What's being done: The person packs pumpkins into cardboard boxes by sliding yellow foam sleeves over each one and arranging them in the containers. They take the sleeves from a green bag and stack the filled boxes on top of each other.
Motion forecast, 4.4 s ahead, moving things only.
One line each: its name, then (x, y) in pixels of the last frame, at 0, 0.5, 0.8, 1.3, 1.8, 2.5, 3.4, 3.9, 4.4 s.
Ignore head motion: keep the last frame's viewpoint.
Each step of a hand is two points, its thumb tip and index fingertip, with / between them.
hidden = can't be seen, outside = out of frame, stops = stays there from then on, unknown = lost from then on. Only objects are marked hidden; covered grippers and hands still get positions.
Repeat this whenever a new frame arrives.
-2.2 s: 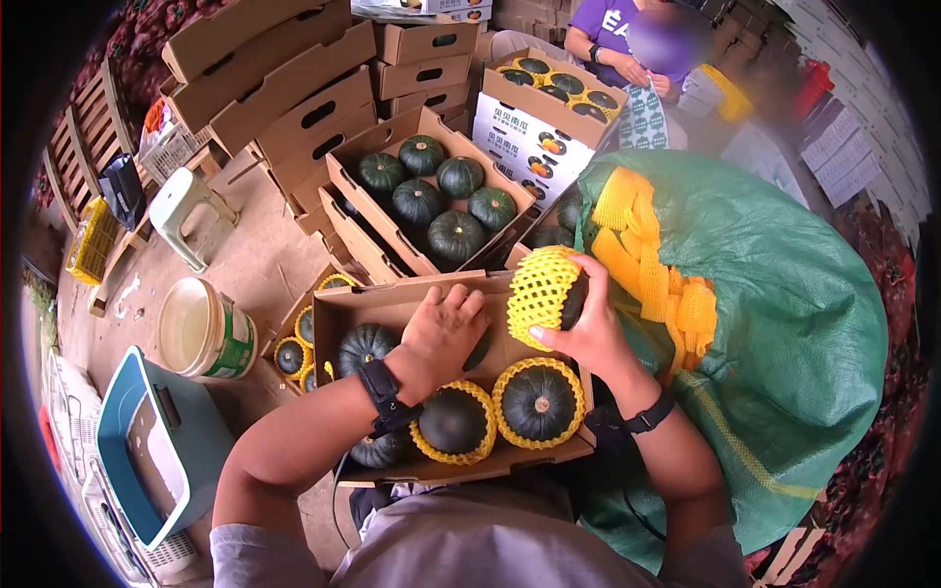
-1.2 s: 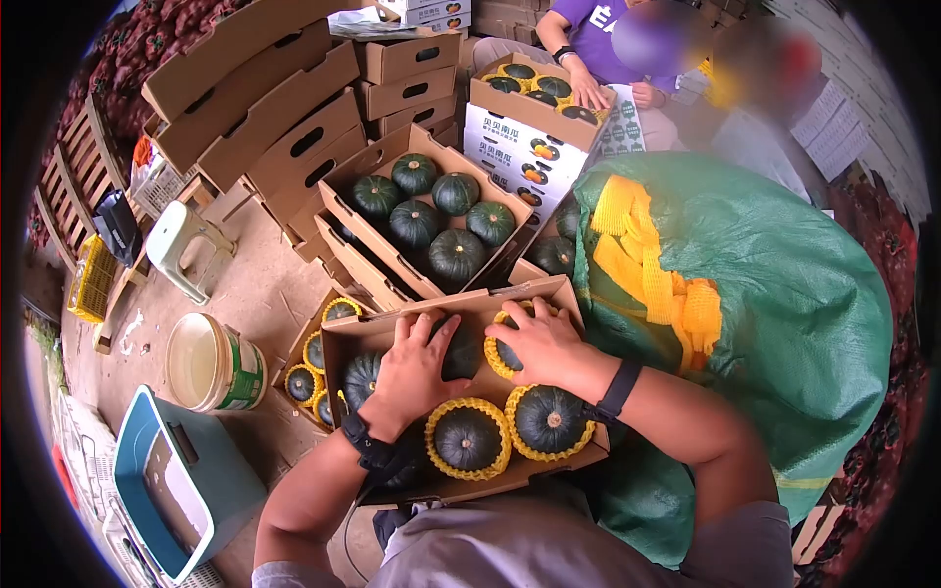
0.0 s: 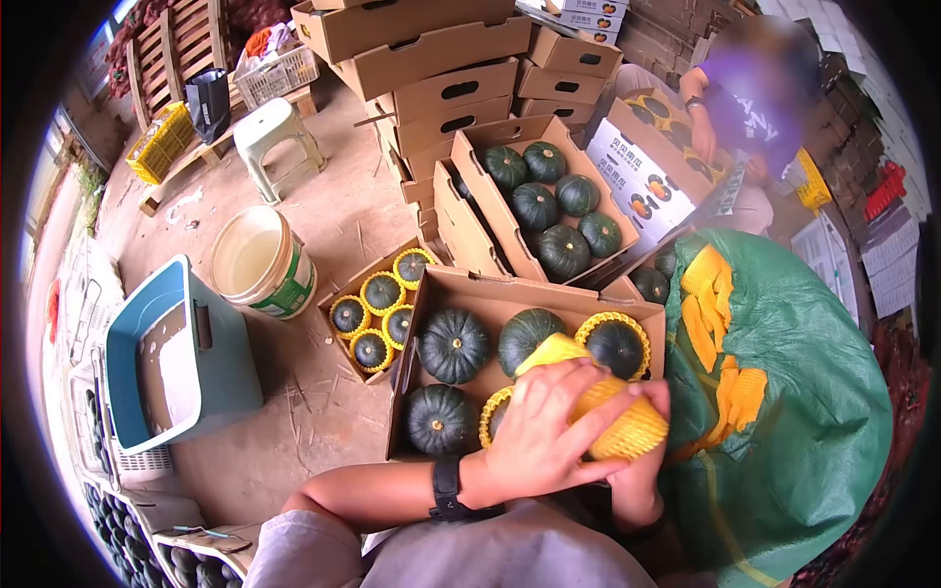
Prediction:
dark green pumpkin: (531, 341) (531, 341) (531, 341) (531, 342) (505, 361) (530, 378) (500, 347) (513, 379) (540, 327)
yellow foam net sleeve: (603, 401) (609, 421) (567, 449) (461, 359) (430, 330) (542, 341) (504, 342) (501, 380) (531, 326)
left hand: (620, 460)/(621, 396) (550, 399)/(561, 373) (561, 450)/(554, 437) (363, 360)/(457, 304) (502, 402)/(482, 329) (540, 411)/(488, 327) (498, 363)/(464, 311) (438, 355)/(513, 342) (475, 379)/(489, 312)
right hand: (609, 411)/(612, 398) (683, 404)/(636, 374) (682, 369)/(620, 344) (520, 368)/(530, 308) (550, 417)/(586, 322) (594, 366)/(619, 360) (524, 395)/(557, 339) (570, 382)/(563, 322) (528, 355)/(558, 282)

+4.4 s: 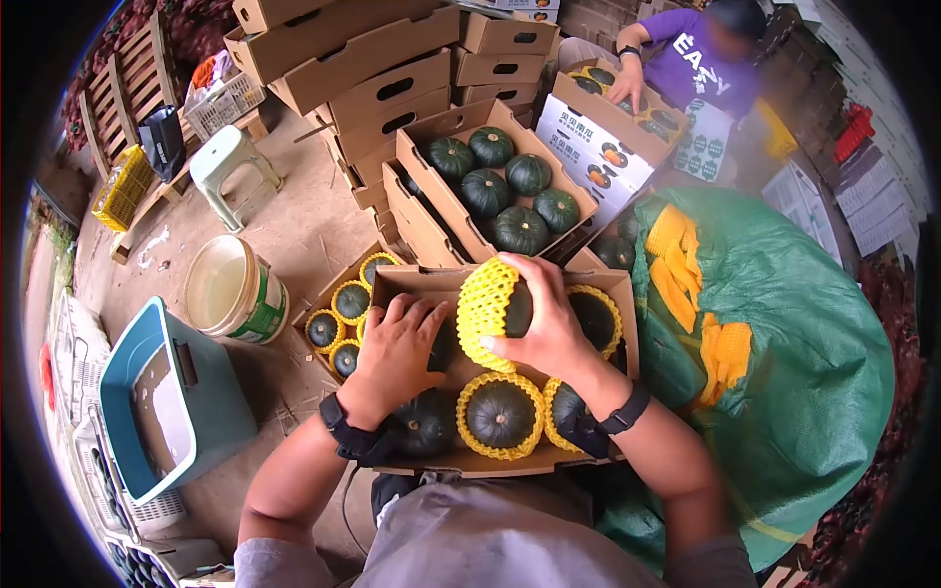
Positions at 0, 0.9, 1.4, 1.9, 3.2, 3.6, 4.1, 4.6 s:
yellow foam net sleeve: hidden hidden hidden hidden (669, 254) (695, 327) (521, 434) (521, 468)
yellow foam net sleeve: hidden hidden hidden hidden (672, 242) (720, 312) (582, 346) (582, 346)
left hand: (443, 374)/(444, 304) (514, 441)/(497, 386) (508, 436)/(504, 378) unknown
right hand: (486, 342)/(505, 263) outside/(741, 558) unknown

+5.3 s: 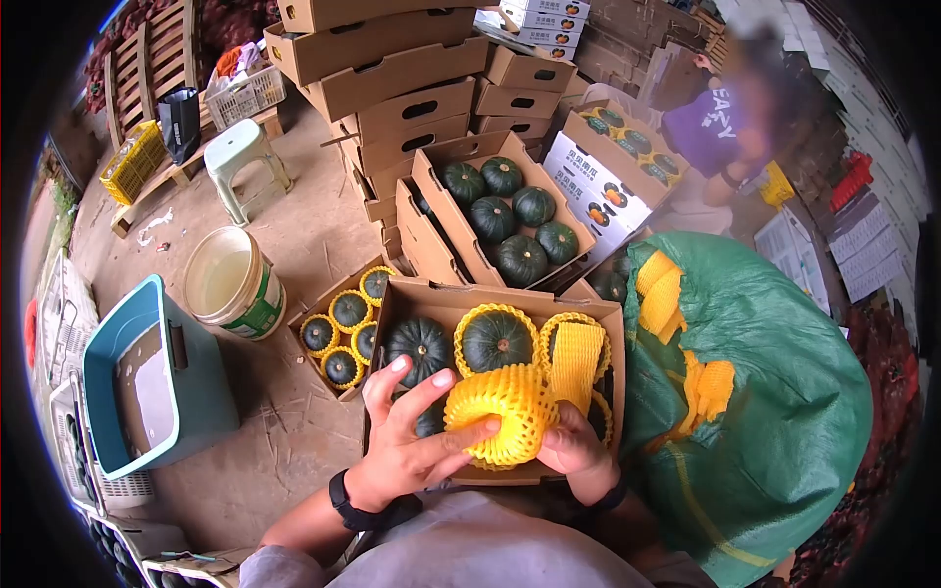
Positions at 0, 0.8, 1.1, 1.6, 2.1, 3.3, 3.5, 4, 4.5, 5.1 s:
dark green pumpkin: (418, 350) (414, 349) (456, 405) (483, 399) (475, 388) (421, 338) stops
yellow foam net sleeve: (500, 416) (428, 372) (453, 392) (483, 405) (475, 388) (420, 339) stops
yellow foam net sleeve: (575, 366) (575, 366) (575, 366) (575, 366) (575, 366) (575, 366) (568, 366) (475, 457) (502, 406) (472, 431)
left hand: (477, 449)/(485, 419) (422, 342)/(413, 320) (423, 374)/(450, 340) (449, 362)/(454, 328) (430, 363)/(450, 349) (361, 382)/(349, 383) (387, 399)/(375, 381) (485, 454)/(439, 433) (476, 404)/(485, 421) (453, 427)/(451, 419)
right hand: (572, 411)/(519, 390) (440, 385)/(449, 341) (506, 371)/(489, 349) (527, 379)/(524, 355) (501, 387)/(513, 338) (505, 411)/(497, 346) (576, 414)/(564, 387) (505, 448)/(482, 435) (545, 367)/(535, 342) (518, 381)/(492, 382)

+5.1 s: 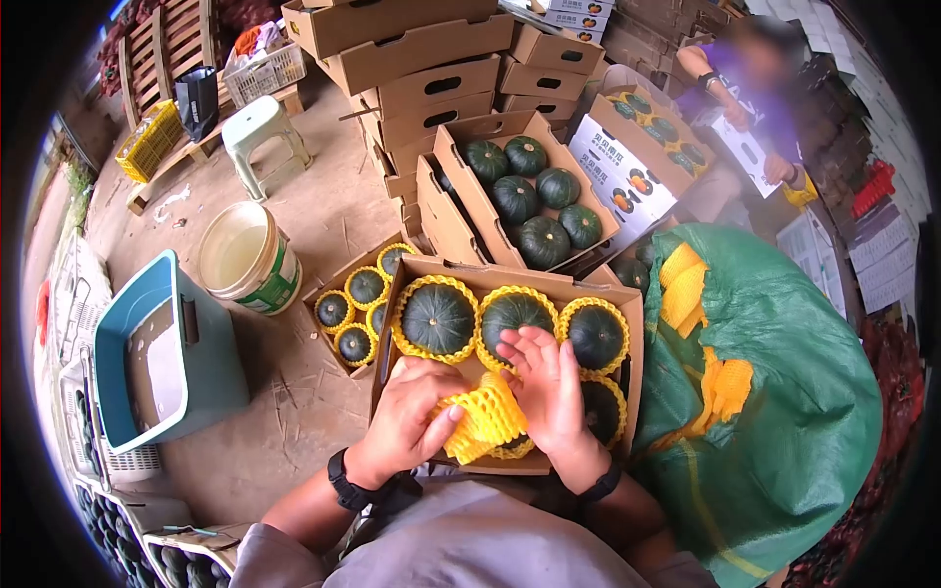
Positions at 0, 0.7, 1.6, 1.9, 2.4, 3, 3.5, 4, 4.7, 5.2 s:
green pumpkin in yellow foam sleeve: (594, 337) (594, 337) (594, 337) (594, 337) (594, 337) (594, 337) (423, 274) (373, 256) (377, 245) (377, 245)
dark green pumpkin: (516, 323) (516, 323) (516, 323) (516, 323) (516, 323) (516, 323) (355, 297) (341, 288) (345, 274) (345, 274)
dark green pumpkin: (438, 319) (438, 319) (438, 319) (438, 319) (438, 319) (438, 319) (303, 318) (309, 317) (314, 304) (314, 304)
dark green pumpkin: (420, 419) (421, 429) (471, 388) (477, 398) (415, 402) (421, 406) (314, 386) (340, 354) (345, 334) (345, 334)
yellow foam net sleeve: (516, 323) (516, 323) (516, 323) (516, 323) (516, 323) (516, 323) (356, 298) (342, 289) (345, 275) (345, 275)
yellow foam net sleeve: (438, 322) (438, 322) (438, 322) (438, 322) (438, 322) (438, 322) (304, 322) (309, 320) (314, 305) (314, 305)
yellow foam net sleeve: (484, 417) (428, 427) (470, 389) (469, 400) (405, 402) (420, 408) (315, 389) (340, 354) (344, 335) (344, 335)
open brown cardboard box: (507, 367) (507, 367) (507, 367) (507, 367) (507, 367) (502, 368) (380, 331) (358, 305) (354, 281) (354, 281)
open brown cardboard box: (526, 196) (526, 196) (526, 196) (526, 196) (526, 196) (526, 196) (526, 196) (526, 196) (524, 187) (482, 318)
left hand: (464, 413)/(462, 404) (413, 400)/(410, 362) (435, 358)/(430, 318) (397, 376)/(453, 342) (382, 420)/(369, 401) (387, 402)/(382, 354) (280, 393)/(301, 365) (312, 350)/(320, 347) (305, 325)/(301, 318) (362, 321)/(370, 301)
right hand: (534, 367)/(507, 367) (449, 434)/(450, 382) (495, 387)/(504, 335) (499, 398)/(508, 332) (419, 450)/(408, 368) (600, 384)/(607, 355) (471, 330)/(464, 293) (550, 307)/(553, 287) (500, 225)/(511, 225) (511, 407)/(512, 405)

